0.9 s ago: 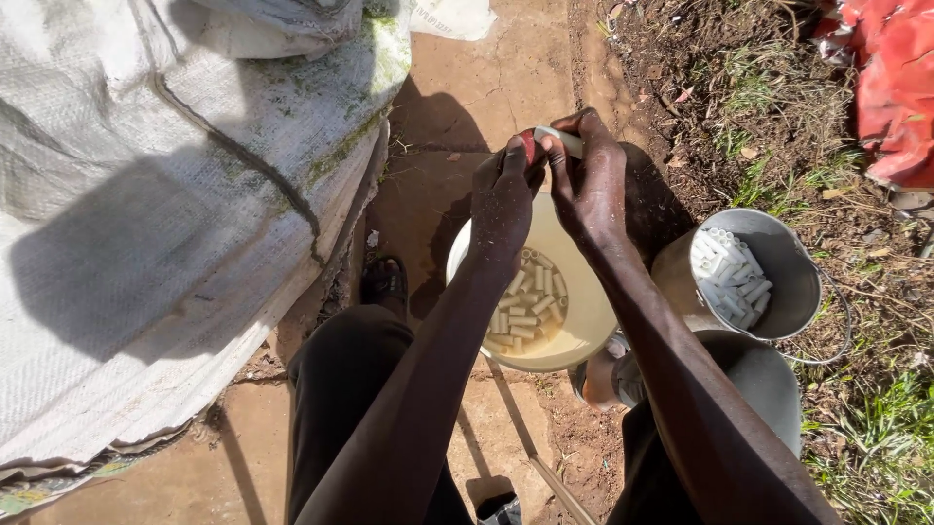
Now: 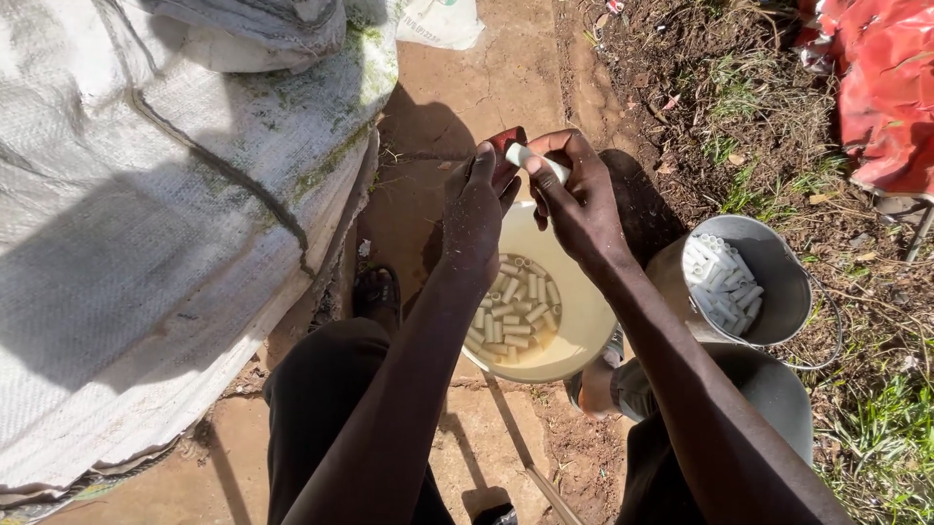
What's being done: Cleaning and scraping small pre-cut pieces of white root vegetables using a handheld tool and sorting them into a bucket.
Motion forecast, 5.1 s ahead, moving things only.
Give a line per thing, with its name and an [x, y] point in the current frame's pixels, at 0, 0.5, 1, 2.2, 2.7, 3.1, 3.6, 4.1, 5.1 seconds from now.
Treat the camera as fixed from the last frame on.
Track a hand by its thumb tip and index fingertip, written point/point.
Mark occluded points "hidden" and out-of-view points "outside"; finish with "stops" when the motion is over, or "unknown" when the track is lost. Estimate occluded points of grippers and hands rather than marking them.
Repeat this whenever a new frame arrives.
small white cylindrical piece: [537, 162] [520, 172] [566, 146] [552, 150] [546, 157] [594, 143] [538, 166] [519, 167] [533, 169]
red handheld scraping tool: [505, 147] [505, 153] [510, 157] [514, 150] [511, 163] [523, 157] [506, 156] [496, 175] [495, 159]
left hand: [487, 142]/[506, 142] [486, 149]/[509, 164] [485, 152]/[503, 161] [496, 142]/[521, 144] [495, 154]/[517, 158] [494, 146]/[512, 156] [490, 140]/[508, 153] [483, 157]/[511, 164] [471, 143]/[475, 157]
right hand: [530, 159]/[529, 153] [505, 179]/[504, 156] [554, 155]/[550, 128] [535, 147]/[542, 136] [525, 155]/[530, 146] [586, 130]/[578, 128] [508, 170]/[520, 156] [497, 169]/[501, 162] [525, 186]/[518, 174]

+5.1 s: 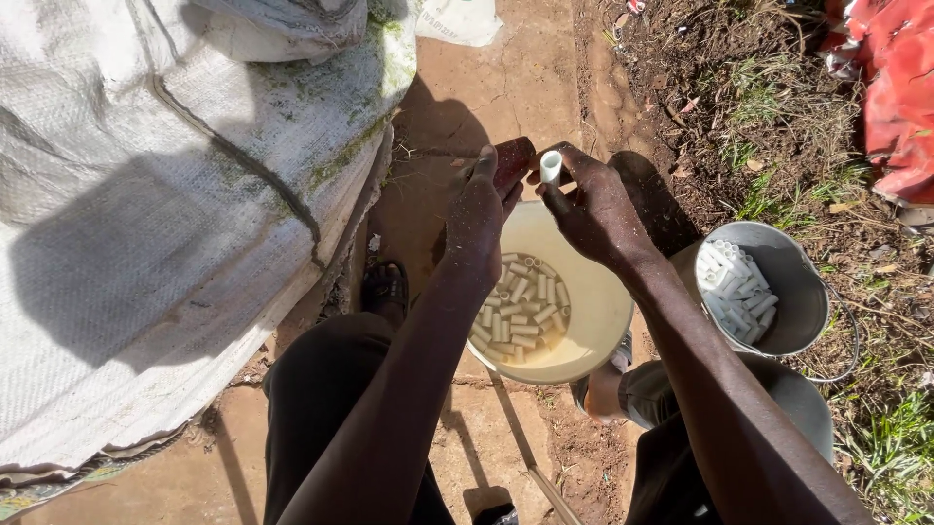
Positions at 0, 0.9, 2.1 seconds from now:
small white cylindrical piece: [550, 169] [529, 155] [552, 150]
left hand: [489, 140]/[492, 155] [497, 141]/[520, 145] [504, 145]/[526, 153]
right hand: [541, 186]/[535, 173] [541, 151]/[528, 151] [548, 155]/[546, 152]

